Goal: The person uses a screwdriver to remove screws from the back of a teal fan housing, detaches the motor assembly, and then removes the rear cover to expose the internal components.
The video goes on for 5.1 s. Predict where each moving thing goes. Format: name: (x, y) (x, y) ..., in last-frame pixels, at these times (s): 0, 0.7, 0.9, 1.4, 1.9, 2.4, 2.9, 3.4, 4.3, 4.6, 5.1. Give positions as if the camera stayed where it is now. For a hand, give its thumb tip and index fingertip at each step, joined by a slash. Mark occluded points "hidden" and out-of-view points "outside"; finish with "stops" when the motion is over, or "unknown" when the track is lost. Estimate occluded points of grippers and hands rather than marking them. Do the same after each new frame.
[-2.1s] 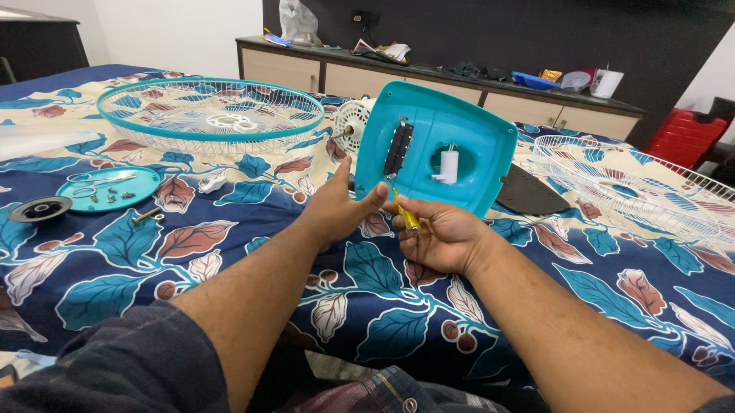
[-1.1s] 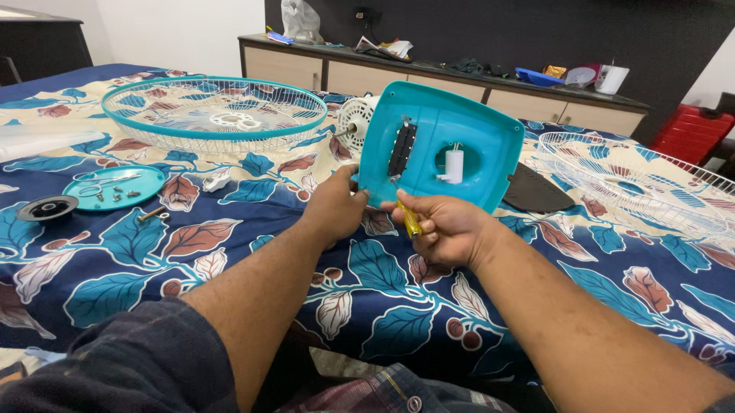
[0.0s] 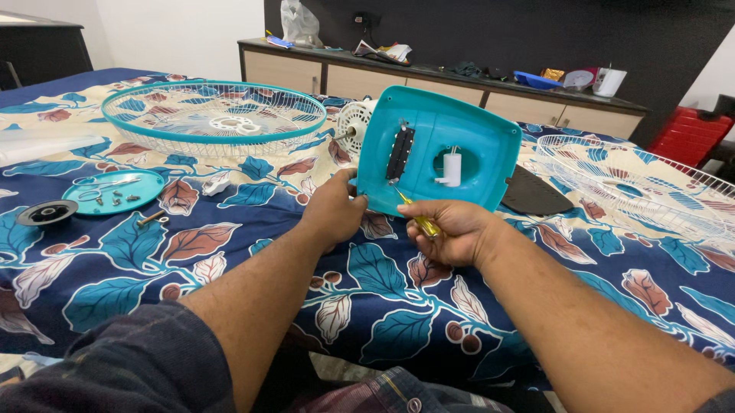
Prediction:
yellow-handled screwdriver: (419, 219) (422, 211) (420, 215) (412, 221) (409, 213) (406, 214) (408, 208) (407, 213) (404, 213) stops
left hand: (364, 200)/(358, 173) (363, 201)/(360, 174) (364, 200)/(359, 174) (365, 201)/(359, 175) (370, 202)/(358, 179) (403, 247)/(356, 164) (412, 238)/(350, 160) (412, 243)/(355, 151) (384, 180)/(342, 155) (408, 238)/(363, 145) (407, 241)/(356, 153)
right hand: (404, 207)/(408, 214) (414, 189)/(402, 206) (415, 198)/(397, 209) (409, 202)/(393, 210) (405, 195)/(395, 206) (402, 187)/(401, 206) (413, 182)/(396, 204) (409, 188)/(393, 202) (408, 198)/(389, 207) (405, 194)/(390, 210) (411, 202)/(386, 207)

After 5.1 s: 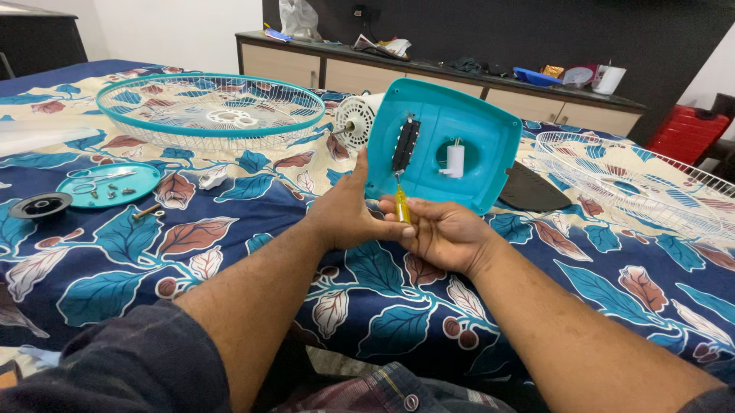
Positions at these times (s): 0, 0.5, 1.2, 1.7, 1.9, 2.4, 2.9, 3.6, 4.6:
yellow-handled screwdriver: (402, 204) (405, 205) (404, 205) (404, 205) (403, 203) (404, 202) (404, 200) (403, 204) (529, 172)
left hand: (406, 236)/(356, 146) (407, 233)/(359, 145) (411, 234)/(357, 148) (409, 232)/(359, 148) (409, 230)/(356, 149) (411, 233)/(354, 153) (410, 230)/(354, 152) (409, 234)/(354, 152) (399, 211)/(349, 152)
right hand: (411, 197)/(386, 202) (403, 186)/(397, 200) (407, 184)/(394, 194) (407, 190)/(394, 195) (415, 193)/(393, 197) (420, 194)/(397, 199) (415, 187)/(393, 193) (400, 181)/(389, 196) (498, 180)/(528, 176)

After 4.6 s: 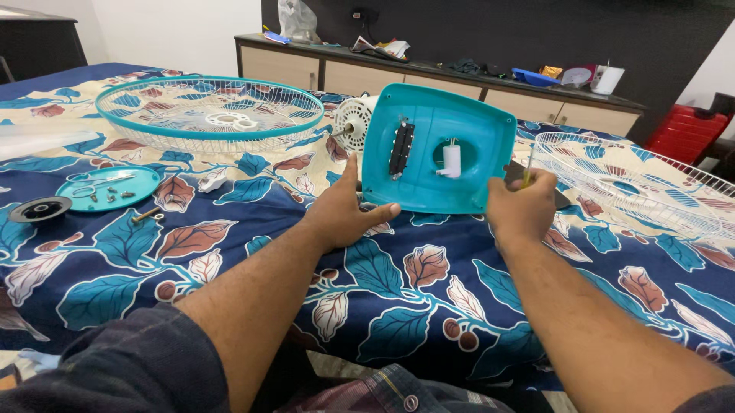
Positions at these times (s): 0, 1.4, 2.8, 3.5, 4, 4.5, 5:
teal fan base housing with attached motor: (438, 149) (425, 151) stops
yellow-handled screwdriver: (527, 172) (487, 195) (481, 199) (500, 194) (483, 198) (512, 187) (422, 185)
left hand: (397, 212)/(347, 153) (373, 169)/(362, 177) (207, 198)/(196, 192) (295, 168)/(276, 168) (354, 207)/(333, 161) (349, 203)/(324, 161) (373, 204)/(355, 164)
right hand: (496, 180)/(526, 176) (474, 202)/(491, 198) (456, 204)/(494, 191) (481, 195)/(506, 187) (474, 199)/(487, 190) (505, 192)/(527, 176) (403, 191)/(409, 174)

